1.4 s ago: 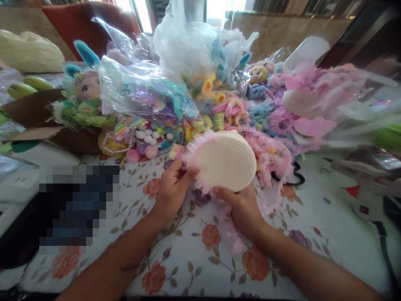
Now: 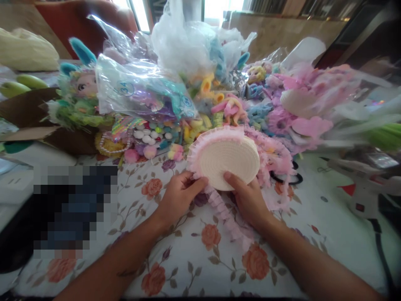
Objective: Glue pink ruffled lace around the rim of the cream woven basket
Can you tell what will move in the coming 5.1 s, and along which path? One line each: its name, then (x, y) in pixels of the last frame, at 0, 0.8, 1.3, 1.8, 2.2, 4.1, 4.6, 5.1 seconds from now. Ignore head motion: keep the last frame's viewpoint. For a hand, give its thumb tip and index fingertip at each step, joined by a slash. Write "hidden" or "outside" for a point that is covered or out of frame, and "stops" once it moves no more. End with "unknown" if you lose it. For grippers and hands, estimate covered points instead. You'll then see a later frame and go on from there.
cream woven basket: (228, 162) (234, 159) (228, 163) (225, 161) (219, 154) (200, 141) (196, 140) (197, 139)
pink ruffled lace: (209, 191) (212, 188) (209, 195) (215, 196) (211, 191) (186, 182) stops
white hot glue gun: (367, 181) (367, 181) (367, 181) (367, 181) (367, 181) hidden (270, 192) (246, 203)
left hand: (209, 176)/(205, 185) (208, 173)/(210, 176) (206, 177)/(204, 185) (214, 180)/(215, 174) (212, 176)/(210, 181) (197, 168)/(186, 170) (194, 165)/(183, 171) (195, 165)/(185, 173)
right hand: (226, 173)/(235, 152) (230, 169)/(234, 150) (222, 174)/(227, 155) (229, 168)/(228, 152) (228, 169)/(225, 157) unknown

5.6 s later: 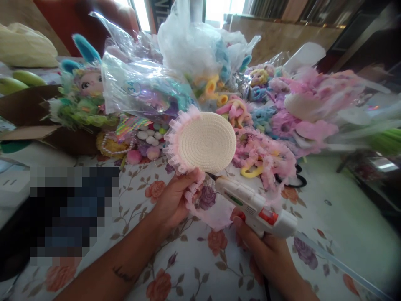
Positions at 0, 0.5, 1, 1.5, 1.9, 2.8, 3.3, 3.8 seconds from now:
white hot glue gun: (257, 207) (255, 207) (260, 206) (259, 207) (258, 206) (266, 204) stops
right hand: (235, 216)/(242, 234) (234, 217)/(241, 232) (237, 217)/(246, 237) (236, 218)/(245, 237) (237, 215)/(246, 236) (241, 212)/(249, 238) stops

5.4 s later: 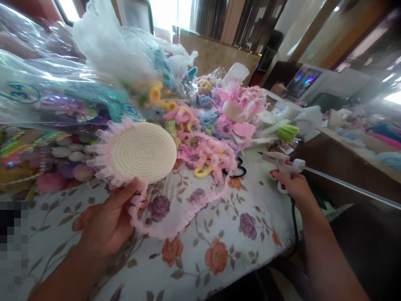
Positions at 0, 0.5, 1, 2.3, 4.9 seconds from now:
cream woven basket: hidden hidden (131, 146) hidden (167, 171)
pink ruffled lace: hidden hidden (139, 199) (163, 193) (163, 207)
white hot glue gun: (284, 166) (275, 165) stops
right hand: (272, 172)/(273, 176) (275, 180)/(278, 185) (130, 228)/(153, 209) (163, 196)/(171, 198) (172, 203)/(175, 167)

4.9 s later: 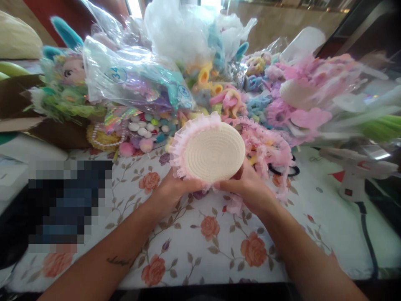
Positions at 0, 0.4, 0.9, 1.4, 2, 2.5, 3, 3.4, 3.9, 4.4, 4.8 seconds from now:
cream woven basket: (214, 153) (225, 150) (228, 150) (225, 151) (224, 153) (227, 151) (220, 153) (227, 150) (221, 153) (231, 149) (226, 150)
pink ruffled lace: (207, 186) (212, 178) (210, 176) (205, 173) (204, 173) (208, 171) (202, 177) (207, 174) (203, 178) (208, 170) (207, 172)
left hand: (208, 179)/(208, 169) (211, 175)/(202, 154) (209, 170)/(206, 172) (209, 168)/(206, 177) (207, 167)/(204, 178) (207, 164)/(205, 172) (197, 163)/(195, 174) (205, 163)/(197, 171) (193, 159)/(182, 174) (211, 169)/(203, 159) (206, 165)/(199, 179)
right hand: (216, 184)/(220, 151) (214, 176)/(219, 145) (213, 173)/(230, 143) (210, 171)/(227, 144) (210, 171)/(223, 149) (212, 170)/(234, 143) (207, 175)/(228, 145) (211, 172)/(235, 141) (208, 177)/(231, 144) (215, 170)/(229, 144) (212, 171)/(226, 145)

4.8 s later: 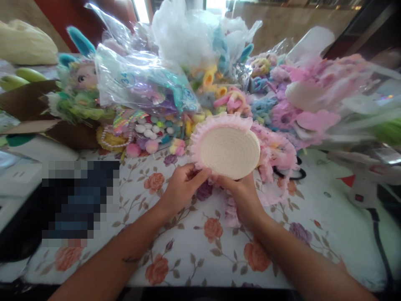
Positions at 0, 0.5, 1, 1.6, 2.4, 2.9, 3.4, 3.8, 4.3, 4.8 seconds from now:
pink ruffled lace: (211, 174) (211, 174) (215, 175) (213, 185) (211, 185) (220, 178) (218, 180) (218, 178) (214, 183) (215, 179)
left hand: (209, 167)/(202, 180) (212, 168)/(203, 182) (216, 169)/(212, 181) (206, 166)/(202, 178) (207, 167)/(200, 182) (217, 167)/(214, 164) (214, 161)/(210, 173) (214, 164)/(212, 167) (205, 159)/(204, 164) (211, 163)/(203, 160)
right hand: (215, 173)/(230, 147) (215, 173)/(228, 147) (216, 169)/(231, 143) (229, 163)/(239, 141) (226, 164)/(235, 145) (237, 157)/(239, 141) (232, 160)/(241, 142) (234, 158)/(235, 144) (228, 162)/(232, 145) (230, 160)/(233, 145)

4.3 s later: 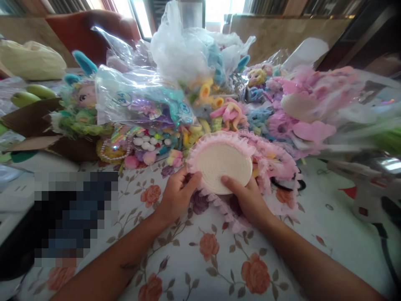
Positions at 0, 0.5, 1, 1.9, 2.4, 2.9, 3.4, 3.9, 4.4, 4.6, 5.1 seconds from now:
cream woven basket: (224, 167) (227, 165) (218, 172) (231, 161) (238, 157) stops
pink ruffled lace: (210, 196) (211, 193) (204, 199) (213, 190) (218, 186) (219, 187) stops
left hand: (200, 172)/(201, 177) (207, 177)/(199, 173) (195, 167)/(187, 178) (177, 162)/(181, 176) (188, 160)/(191, 163) (191, 162)/(189, 166) (184, 161)/(177, 176) (194, 166)/(190, 164) (192, 165)/(194, 174) (197, 173)/(198, 176) (197, 169)/(198, 172)
right hand: (223, 175)/(228, 157) (226, 173)/(229, 157) (220, 179)/(229, 157) (230, 170)/(232, 157) (236, 169)/(238, 154) unknown

